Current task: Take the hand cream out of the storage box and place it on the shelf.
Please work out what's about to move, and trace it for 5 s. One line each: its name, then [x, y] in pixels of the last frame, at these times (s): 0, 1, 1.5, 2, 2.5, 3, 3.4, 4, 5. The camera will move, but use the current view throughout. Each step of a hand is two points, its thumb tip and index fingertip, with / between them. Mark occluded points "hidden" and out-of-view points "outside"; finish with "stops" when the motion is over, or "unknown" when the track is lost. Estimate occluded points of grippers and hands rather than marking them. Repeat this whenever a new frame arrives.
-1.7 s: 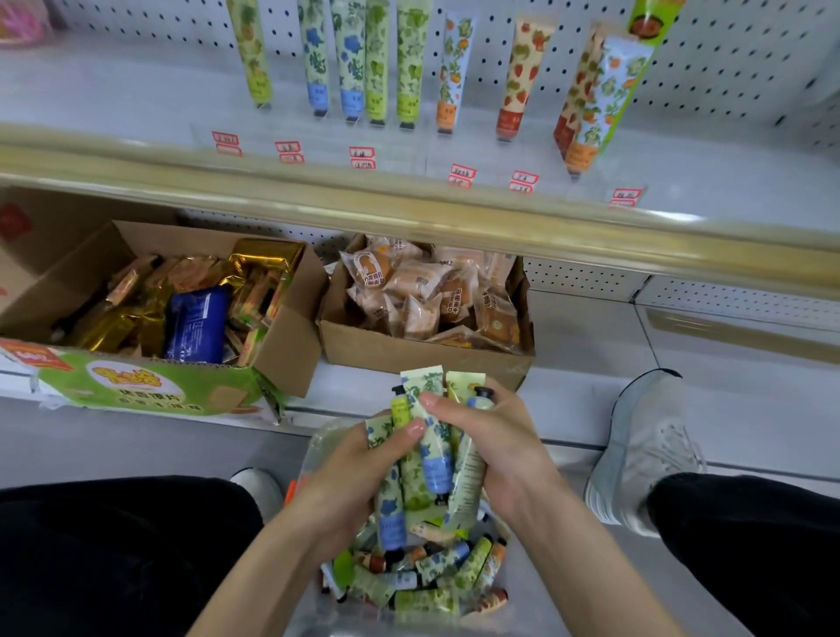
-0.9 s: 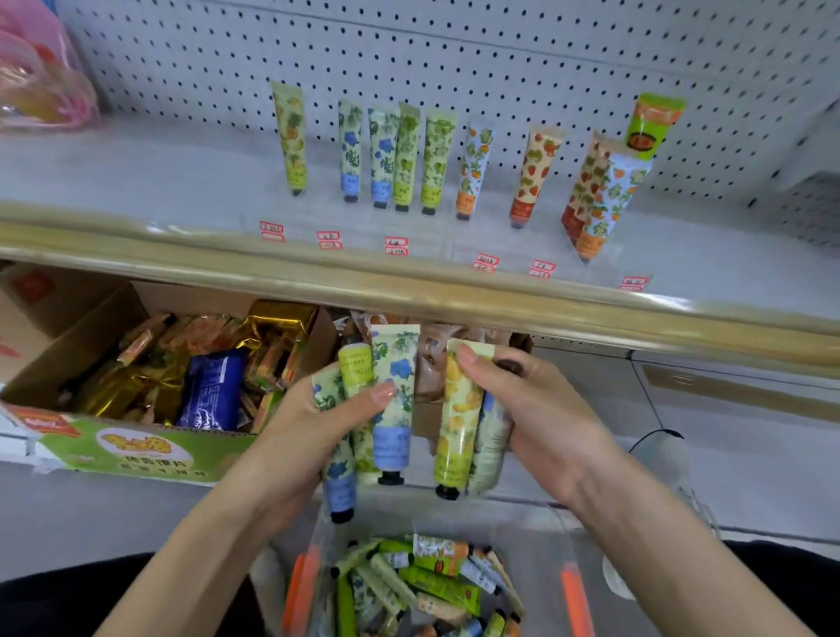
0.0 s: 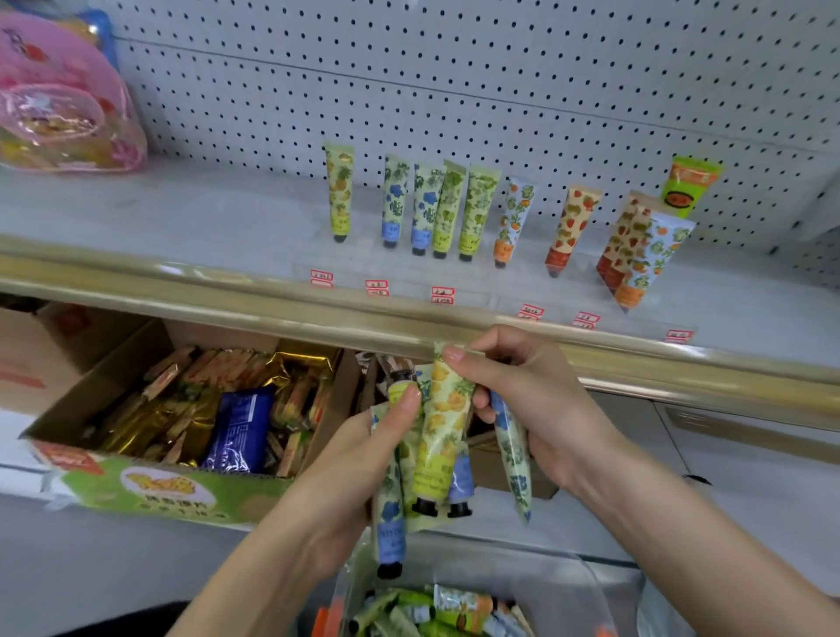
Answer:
blue floral hand cream tube: [512, 453] [455, 301] [448, 235] [428, 189] [423, 218] stops
blue floral hand cream tube: [453, 453] [335, 257] [311, 258] [308, 264] [334, 275] [325, 268] [335, 273] [331, 275] [374, 156]
yellow pineapple hand cream tube: [442, 431] [289, 245] [267, 255] [266, 261] [294, 274] [284, 264] [294, 268] [286, 271] [261, 265]
lime green hand cream tube: [407, 440] [322, 320] [306, 319] [302, 324] [328, 337] [319, 324] [323, 331] hidden [247, 280]
blue floral hand cream tube: [387, 496] [286, 322] [270, 322] [269, 324] [295, 338] [284, 324] [293, 328] [298, 336] [245, 326]
left hand: [432, 395]/[459, 414] [318, 240]/[340, 241] [291, 248]/[315, 246] [286, 255]/[311, 250] [307, 278]/[319, 274] [307, 258]/[330, 256] [318, 255]/[338, 253] [313, 254]/[338, 251] [285, 257]/[296, 272]
right hand: [439, 353]/[455, 367] [422, 220]/[405, 258] [420, 227]/[417, 245] [425, 174]/[434, 174] [414, 205]/[427, 178] [414, 199]/[428, 178] [412, 174]/[426, 167] [322, 286]/[336, 299] [367, 141]/[392, 137]

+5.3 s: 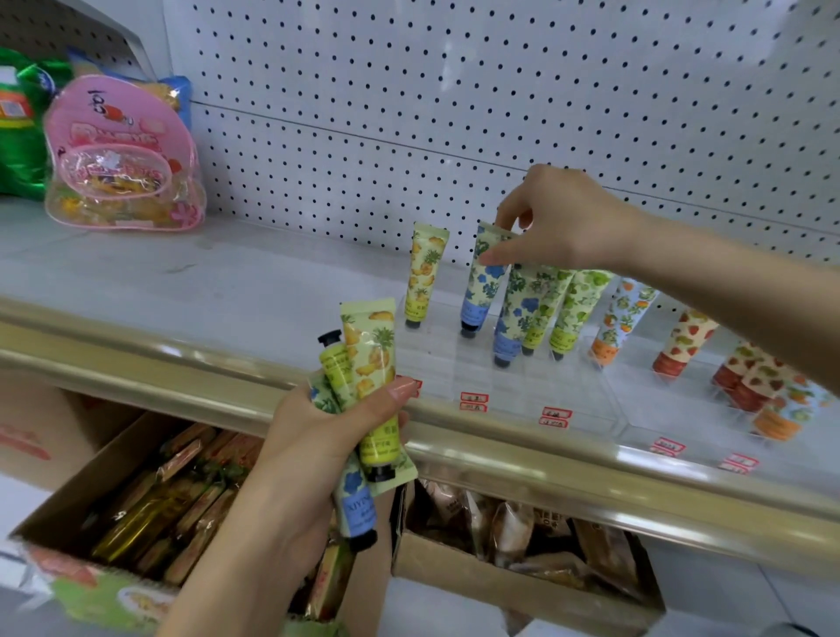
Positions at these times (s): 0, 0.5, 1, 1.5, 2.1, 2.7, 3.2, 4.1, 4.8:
blue floral hand cream tube: [484, 278] [484, 290] [481, 305] [481, 303] [482, 293] stops
yellow pineapple hand cream tube: [374, 387] [379, 392] [384, 397] [388, 398] [469, 416] [454, 238] [487, 178] [464, 256] [452, 279]
lime green hand cream tube: [349, 401] [351, 399] [357, 401] [359, 401] [435, 410] [370, 400] [375, 381] [361, 360] [367, 360]
blue floral hand cream tube: [345, 470] [352, 477] [353, 479] [357, 479] [411, 490] [345, 452] [345, 432] [341, 412] [348, 414]
left hand: [414, 399]/[403, 387] [417, 399]/[406, 389] [422, 404]/[411, 396] [426, 404]/[417, 398] [526, 439]/[480, 389] [380, 375]/[387, 350] [381, 360]/[382, 336] [358, 341]/[359, 310] [369, 343]/[368, 312]
right hand: [473, 251]/[494, 245] [477, 265]/[504, 252] [474, 277]/[506, 268] [478, 249]/[492, 246] [459, 359]/[476, 363] [455, 182]/[473, 193] [494, 111]/[512, 110] [471, 208]/[481, 215] [457, 229]/[468, 239]

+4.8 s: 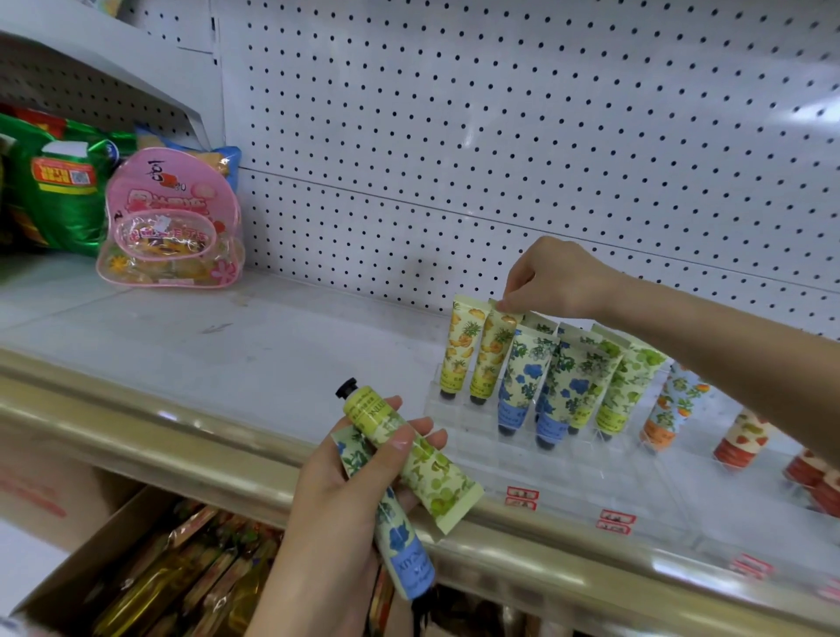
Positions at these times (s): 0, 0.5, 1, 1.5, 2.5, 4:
lime green hand cream tube: [409, 454] [423, 457] [456, 454] [757, 397] [617, 407] [627, 387]
blue floral hand cream tube: [388, 519] [397, 521] [442, 532] [533, 604] [540, 594] [585, 578]
left hand: [415, 438]/[410, 397] [428, 442]/[425, 399] [454, 437]/[458, 399] [536, 473]/[558, 457] [537, 461]/[567, 443] [552, 444]/[593, 429]
right hand: [498, 301]/[509, 312] [510, 288]/[510, 292] [477, 469]/[489, 451] [796, 394]/[760, 391] [609, 379]/[633, 385] [645, 555]/[640, 551]

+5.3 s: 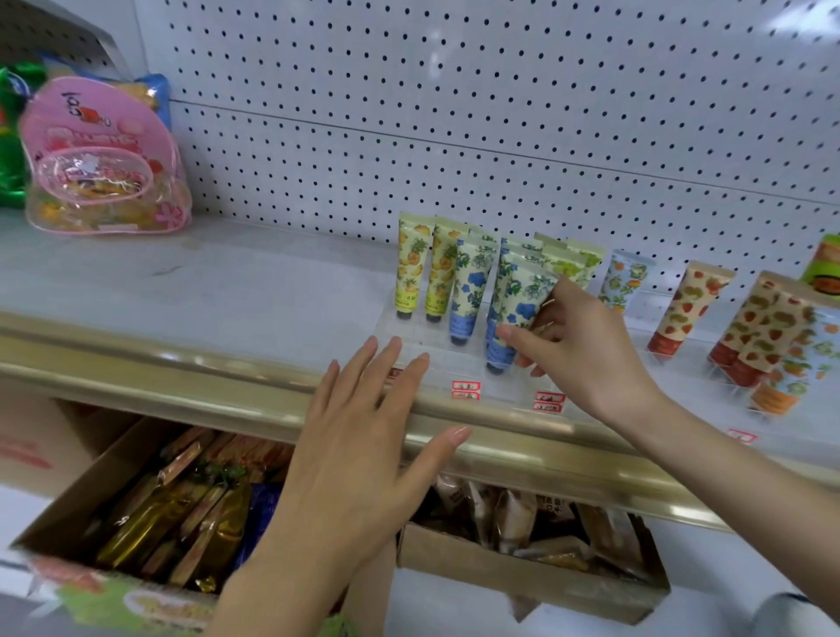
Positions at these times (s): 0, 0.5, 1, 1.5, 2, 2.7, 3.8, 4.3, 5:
left hand: [467, 424]/[433, 332] [464, 426]/[432, 332] [464, 427]/[434, 331] [520, 541]/[488, 447] outside outside outside outside outside
right hand: [498, 324]/[535, 320] [498, 323]/[519, 325] [501, 328]/[524, 328] [611, 465]/[617, 442] outside outside outside outside outside

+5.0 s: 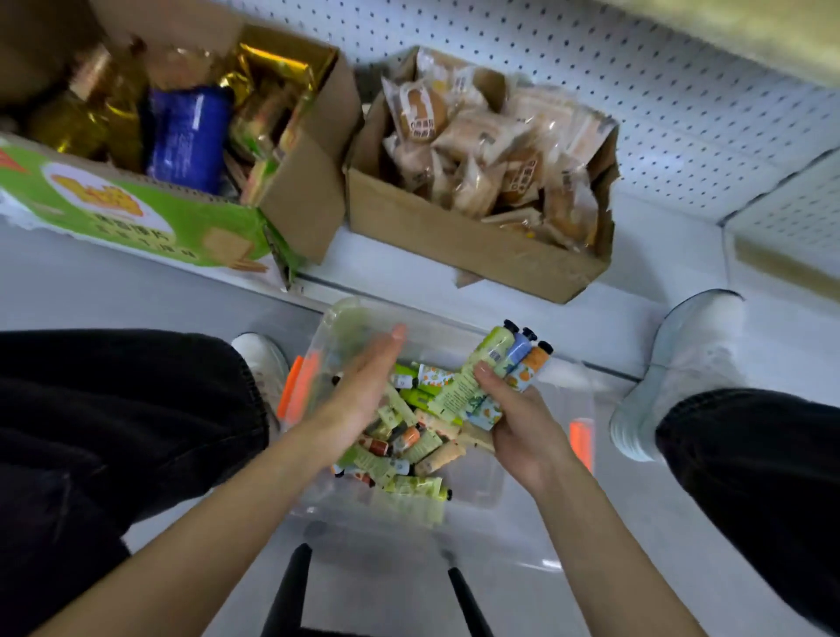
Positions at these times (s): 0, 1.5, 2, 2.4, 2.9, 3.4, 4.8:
blue and orange hand cream tube: [516, 381] [833, 85] outside [724, 123] [704, 113] outside outside
blue floral hand cream tube: [503, 368] [780, 14] outside [660, 64] [572, 87] outside outside
peach strawberry hand cream tube: [457, 428] [571, 214] [536, 226] [502, 220] [496, 232] hidden hidden
pale green hand cream tube: [472, 373] [600, 96] [572, 99] [554, 142] [504, 118] outside outside
left hand: [405, 320]/[396, 325] [705, 39]/[699, 116] [665, 55]/[688, 76] [632, 110]/[641, 112] [602, 96]/[612, 86] outside outside
right hand: [473, 374]/[464, 364] outside/[648, 32] outside [648, 26]/[593, 53] outside outside outside

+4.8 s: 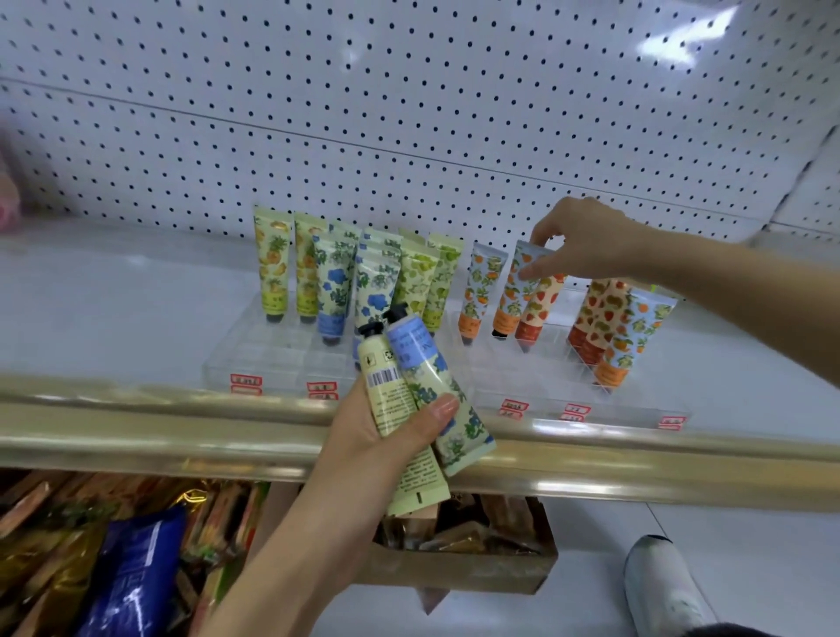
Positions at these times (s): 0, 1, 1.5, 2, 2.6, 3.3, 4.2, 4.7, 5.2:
blue floral hand cream tube: [438, 391] [452, 413] [372, 409] [348, 216] [319, 295] [324, 306] [331, 302] stops
peach strawberry hand cream tube: hidden [441, 536] [387, 544] [233, 474] [197, 482] [194, 481] [312, 410] [498, 400] [623, 261]
pale green hand cream tube: [399, 420] [412, 444] [346, 456] [178, 494] [137, 516] [137, 512] [260, 448] [383, 442] [441, 405]
left hand: [456, 410]/[447, 370] [474, 437]/[460, 395] [400, 424]/[401, 394] [234, 458]/[244, 411] [184, 468]/[217, 417] [171, 451]/[219, 414] [283, 379]/[329, 337] [416, 384]/[424, 361] [472, 346]/[475, 334]
right hand: [510, 270]/[530, 260] [519, 260]/[518, 256] [406, 445]/[414, 449] [394, 181]/[405, 188] [308, 257]/[329, 237] [303, 267]/[334, 251] [302, 451]/[292, 489] [546, 413]/[535, 374] [625, 233]/[639, 218]

